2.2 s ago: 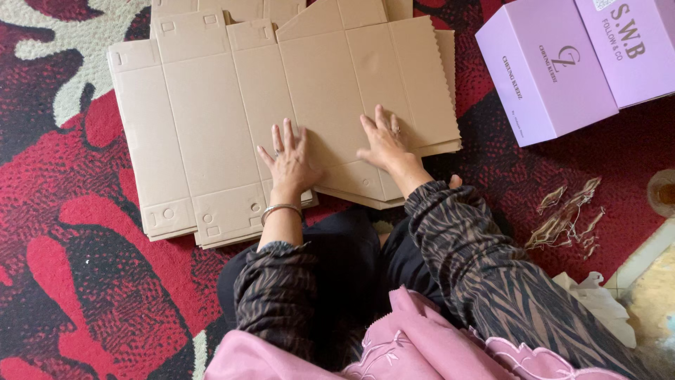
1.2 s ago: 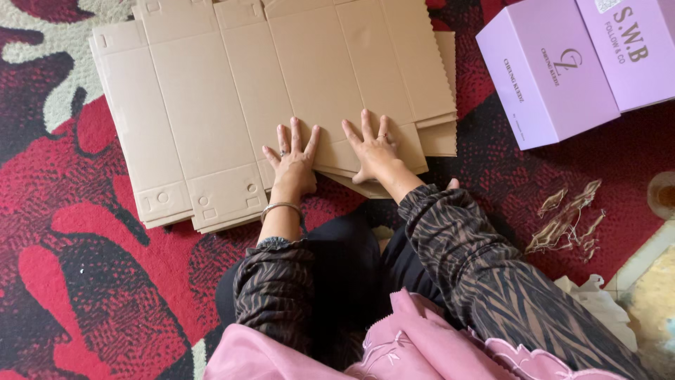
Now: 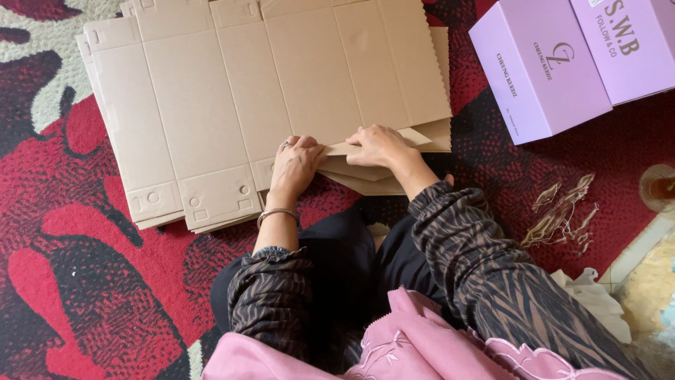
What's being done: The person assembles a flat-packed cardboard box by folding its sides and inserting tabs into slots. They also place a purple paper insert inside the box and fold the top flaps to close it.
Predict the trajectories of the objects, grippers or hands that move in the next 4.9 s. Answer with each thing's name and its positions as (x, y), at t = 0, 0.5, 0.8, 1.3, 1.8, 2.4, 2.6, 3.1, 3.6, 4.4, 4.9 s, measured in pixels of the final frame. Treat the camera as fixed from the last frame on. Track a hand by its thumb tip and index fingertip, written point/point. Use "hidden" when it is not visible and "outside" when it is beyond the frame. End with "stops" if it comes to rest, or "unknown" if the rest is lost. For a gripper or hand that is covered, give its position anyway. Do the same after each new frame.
lilac and brown cardboard box blank: (264, 95) (262, 97) (263, 98) (263, 98) (253, 99) (251, 100) (253, 100) (250, 102) (232, 101) (222, 104) (238, 116)
left hand: (325, 155)/(323, 151) (317, 146)/(310, 148) (317, 145)/(309, 143) (317, 147)/(303, 132) (347, 154)/(326, 117) (338, 168)/(342, 164) (332, 173)/(344, 165) (329, 176)/(346, 169) (344, 212)/(350, 184) (289, 156)/(258, 139) (295, 150)/(270, 143)
right hand: (352, 160)/(349, 140) (372, 129)/(379, 100) (365, 122)/(399, 71) (367, 131)/(406, 78) (383, 137)/(376, 124) (403, 137)/(440, 103) (413, 135)/(441, 106) (392, 114)/(413, 76) (292, 151)/(308, 96) (300, 161)/(290, 128) (323, 171)/(313, 136)

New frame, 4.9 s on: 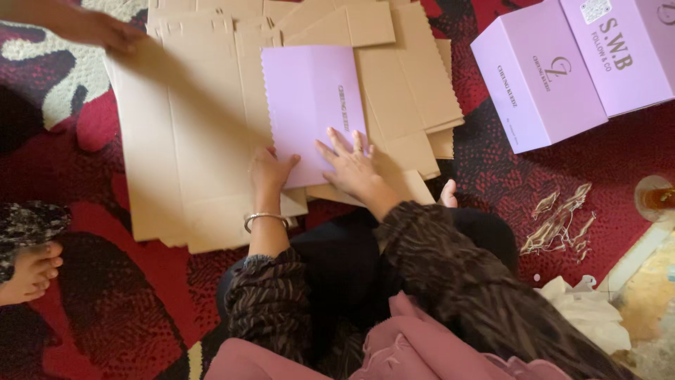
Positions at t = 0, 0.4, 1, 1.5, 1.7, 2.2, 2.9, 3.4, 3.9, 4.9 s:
lilac and brown cardboard box blank: (241, 121) (260, 139) (274, 129) (262, 103) (262, 104) (237, 98) (300, 73) (301, 82) (303, 82) (300, 89)
left hand: (296, 156)/(271, 149) (334, 145)/(336, 139) (197, 194)/(160, 197) (148, 153)/(100, 130) (153, 144)/(87, 113) (373, 149)/(345, 107) (263, 186)/(289, 155) (280, 183)/(276, 175) (285, 161)/(247, 154) (317, 161)/(312, 159)
right hand: (323, 178)/(315, 143) (349, 202)/(357, 125) (407, 121)/(406, 122) (417, 112)/(418, 108) (406, 117)/(410, 111) (341, 169)/(343, 137) (389, 140)/(374, 124) (383, 158)/(373, 146) (368, 142)/(392, 123) (346, 155)/(349, 148)

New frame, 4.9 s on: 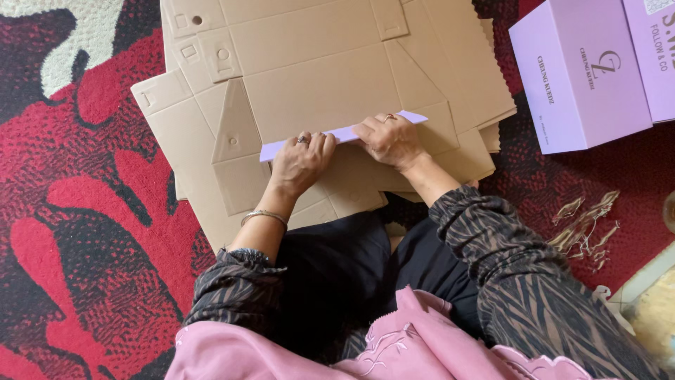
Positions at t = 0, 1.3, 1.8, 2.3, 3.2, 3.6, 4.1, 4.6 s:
lilac and brown cardboard box blank: (314, 65) (324, 57) (334, 62) (341, 60) (322, 67) (318, 60) (322, 64) (326, 67)
left hand: (327, 143)/(323, 141) (262, 194)/(269, 169) (296, 194)/(295, 183) (277, 167)/(281, 151) (307, 154)/(293, 133) (293, 143)/(281, 139) (303, 147)/(289, 151) (310, 154)/(302, 147)
right hand: (358, 139)/(361, 132) (392, 127)/(381, 111) (347, 157)/(344, 94) (416, 131)/(414, 129) (357, 152)/(351, 145) (349, 150)/(341, 142) (356, 119)/(360, 108) (346, 125)/(347, 113)

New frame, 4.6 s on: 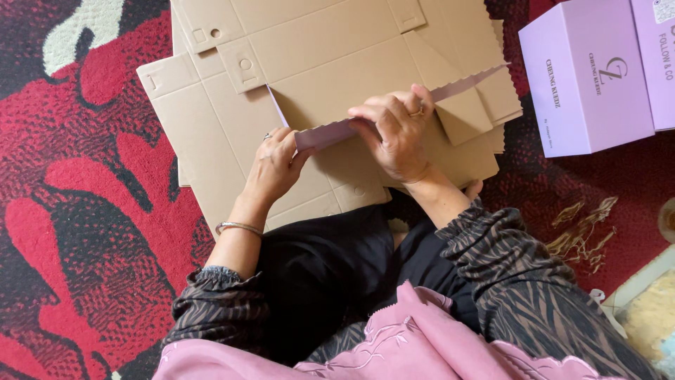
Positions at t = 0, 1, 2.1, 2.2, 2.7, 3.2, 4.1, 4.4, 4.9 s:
lilac and brown cardboard box blank: (332, 61) (321, 60) (290, 63) (288, 62) (261, 59) (259, 59) (270, 62) (267, 59) (266, 55)
left hand: (312, 149)/(304, 141) (285, 136)/(264, 139) (264, 147)/(260, 146) (290, 152)/(284, 133) (278, 137)/(284, 136) (272, 134)/(279, 134) (273, 148)/(284, 147) (261, 141)/(273, 137) (304, 172)/(310, 170)
right hand: (350, 121)/(352, 109) (362, 140)/(352, 97) (349, 141)/(352, 136) (344, 145)/(348, 138) (375, 191)/(368, 139) (370, 183)/(358, 145) (364, 120)/(380, 100) (364, 126)/(374, 112) (345, 169)/(329, 155)

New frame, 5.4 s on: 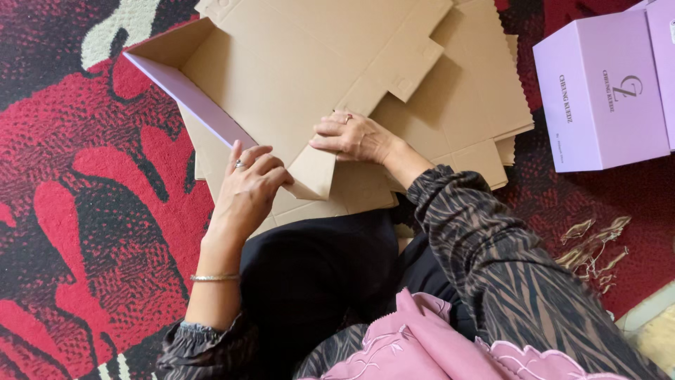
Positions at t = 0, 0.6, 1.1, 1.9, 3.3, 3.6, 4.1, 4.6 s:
lilac and brown cardboard box blank: (290, 74) (341, 88) (352, 84) (338, 69) (346, 88) (348, 88) (353, 85) (348, 91)
left hand: (279, 181)/(287, 179) (318, 202)/(275, 133) (332, 193)/(313, 148) (358, 144)/(362, 126) (252, 153)/(256, 162) (253, 152)/(259, 160) (341, 157)/(338, 139) (348, 149)/(335, 127)
right hand: (331, 152)/(315, 142) (345, 174)/(344, 171) (342, 187)/(322, 157) (365, 142)/(368, 143) (377, 187)/(358, 149) (376, 179)/(363, 151) (371, 137)/(367, 134) (364, 141)/(368, 104)

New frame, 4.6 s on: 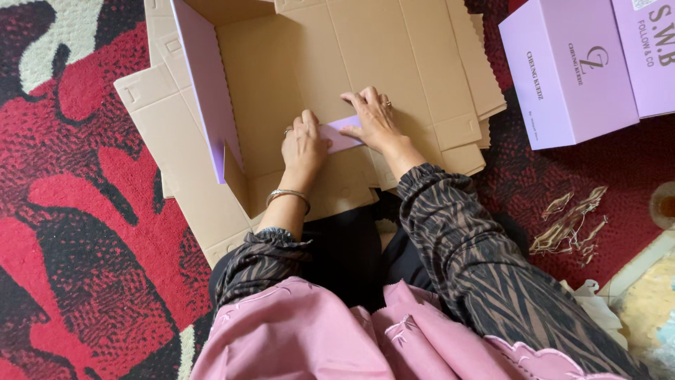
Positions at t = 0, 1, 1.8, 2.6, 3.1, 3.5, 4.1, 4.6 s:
lilac and brown cardboard box blank: (322, 84) (297, 82) (285, 83) (280, 83) (279, 81) (274, 77) (270, 76) (264, 79)
left hand: (329, 144)/(312, 123) (291, 141)/(281, 114) (324, 149)/(325, 142) (331, 130)/(312, 111) (338, 139)/(337, 118) (330, 139)/(331, 118) (332, 141)/(347, 121) (389, 152)/(386, 125)
right hand: (344, 134)/(344, 97) (383, 192)/(365, 126) (377, 182)/(360, 143) (359, 132)/(357, 99) (359, 140)/(346, 114) (407, 163)/(388, 114) (413, 151)/(432, 107) (437, 141)/(421, 123)

